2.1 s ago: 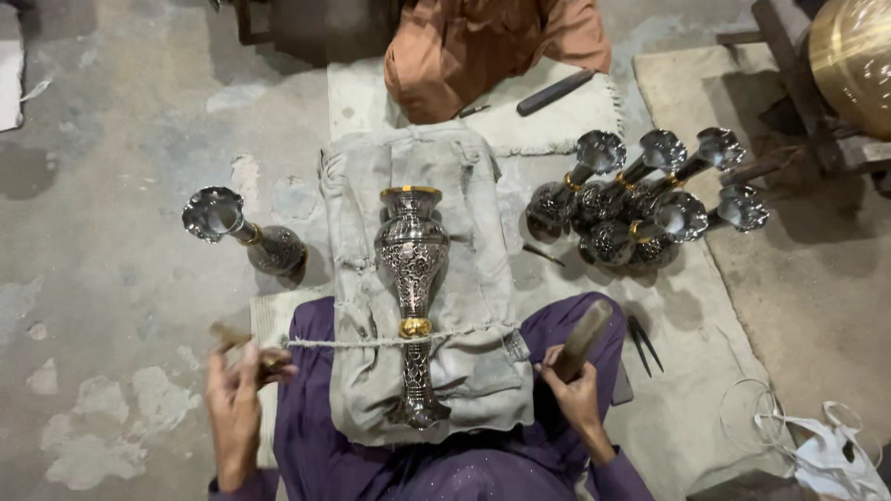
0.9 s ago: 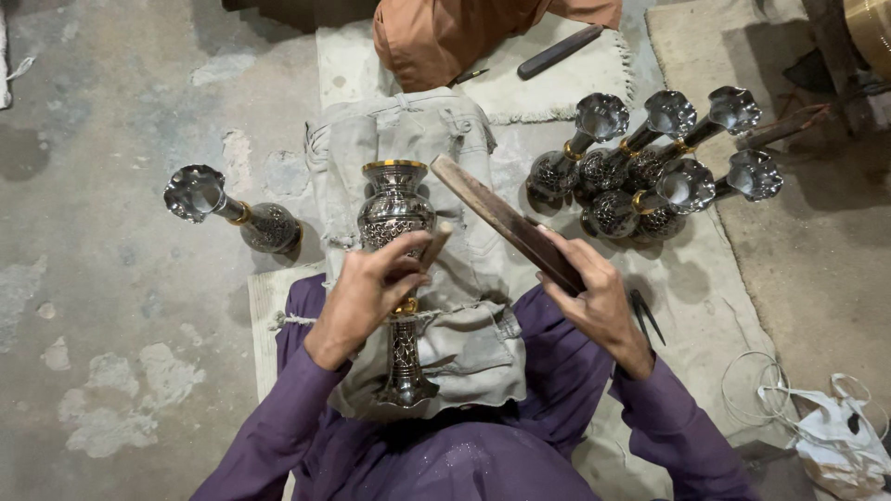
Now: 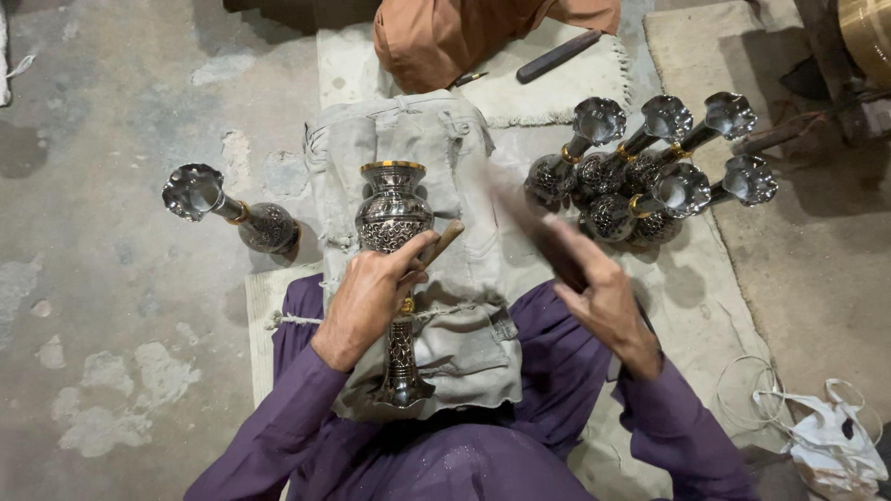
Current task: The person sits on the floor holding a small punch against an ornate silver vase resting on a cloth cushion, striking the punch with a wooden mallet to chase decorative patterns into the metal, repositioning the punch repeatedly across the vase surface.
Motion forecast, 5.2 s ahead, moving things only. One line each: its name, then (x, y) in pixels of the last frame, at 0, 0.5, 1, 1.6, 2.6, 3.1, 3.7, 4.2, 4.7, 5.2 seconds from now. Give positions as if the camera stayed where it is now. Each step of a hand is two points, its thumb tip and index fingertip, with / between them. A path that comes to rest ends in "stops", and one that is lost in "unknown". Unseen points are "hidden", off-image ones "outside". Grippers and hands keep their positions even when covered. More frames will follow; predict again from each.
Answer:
small metal punch: (441, 244) (441, 246) (433, 247) (419, 249) (402, 254) (394, 252) (390, 253) (384, 260) (333, 304) (331, 348)
flat wooden mallet stick: (536, 230) (556, 248) (517, 240) (547, 200) (501, 225) (478, 213) (447, 214) (451, 210) (418, 345) (403, 387)
left hand: (425, 274)/(433, 232) (415, 278)/(432, 233) (417, 278)/(426, 232) (406, 283)/(413, 233) (393, 281)/(392, 235) (388, 285)/(386, 237) (387, 285)/(385, 240) (383, 286)/(377, 243) (362, 325)/(335, 293) (367, 374)/(328, 334)
right hand: (554, 278)/(556, 219) (565, 282)/(566, 221) (564, 276)/(557, 221) (566, 265)/(554, 210) (549, 252)/(517, 197) (521, 245)/(494, 187) (493, 231)/(446, 173) (485, 232)/(432, 176) (436, 397)/(436, 348) (459, 407)/(442, 372)

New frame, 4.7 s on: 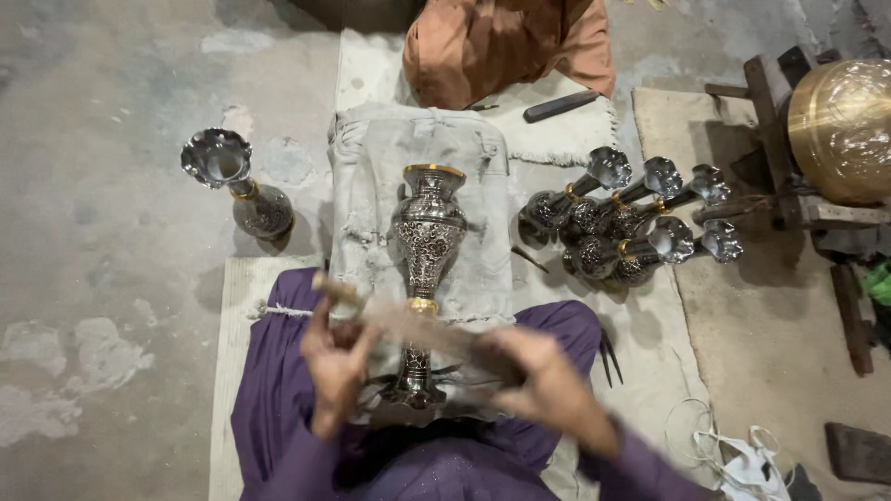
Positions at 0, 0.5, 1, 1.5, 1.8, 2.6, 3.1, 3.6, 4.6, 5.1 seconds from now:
small metal punch: (345, 296) (354, 339) (368, 333) (394, 269) (475, 248) (485, 251) (481, 248) (474, 249) (454, 251) (445, 250)
flat wooden mallet stick: (452, 344) (416, 388) (429, 381) (542, 342) (573, 305) (565, 265) (601, 227) (597, 258) (563, 247) (549, 233)
left hand: (373, 321)/(348, 286) (390, 369)/(350, 324) (410, 342)/(374, 317) (409, 296)/(390, 253) (463, 275)/(477, 232) (464, 274)/(487, 232) (460, 275)/(478, 233) (452, 277)/(471, 231) (438, 281)/(450, 233) (418, 284)/(441, 235)
right hand: (466, 398)/(473, 348) (467, 414)/(458, 376) (474, 415)/(471, 372) (514, 389)/(531, 343) (506, 365)/(519, 345) (589, 297)/(590, 252) (599, 287)/(614, 240) (595, 284)/(604, 232) (590, 276)/(591, 223) (588, 266)/(576, 211)

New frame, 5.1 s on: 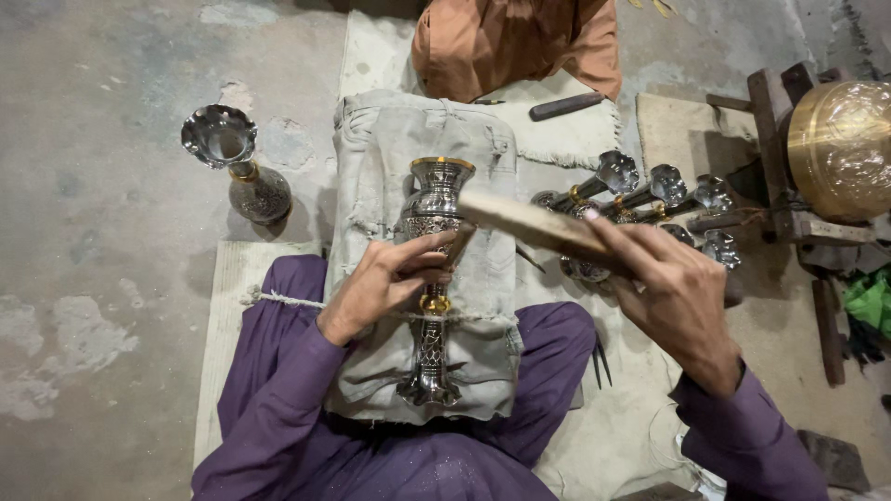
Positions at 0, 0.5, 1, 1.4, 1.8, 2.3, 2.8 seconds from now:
small metal punch: (457, 246) (446, 245) (435, 245) (427, 248) (419, 254) (340, 256) hidden
flat wooden mallet stick: (564, 235) (563, 219) (553, 197) (556, 216) (563, 219) (521, 274) (421, 433)
left hand: (427, 280)/(454, 231) (432, 276)/(442, 229) (428, 278)/(430, 232) (425, 277)/(431, 235) (421, 281)/(430, 242) (363, 295)/(343, 253) (387, 460)/(397, 427)
right hand: (600, 271)/(594, 215) (601, 256)/(586, 197) (589, 240)/(573, 186) (581, 241)/(559, 186) (575, 229)/(555, 178) (557, 332)/(540, 287) (466, 429)/(456, 395)

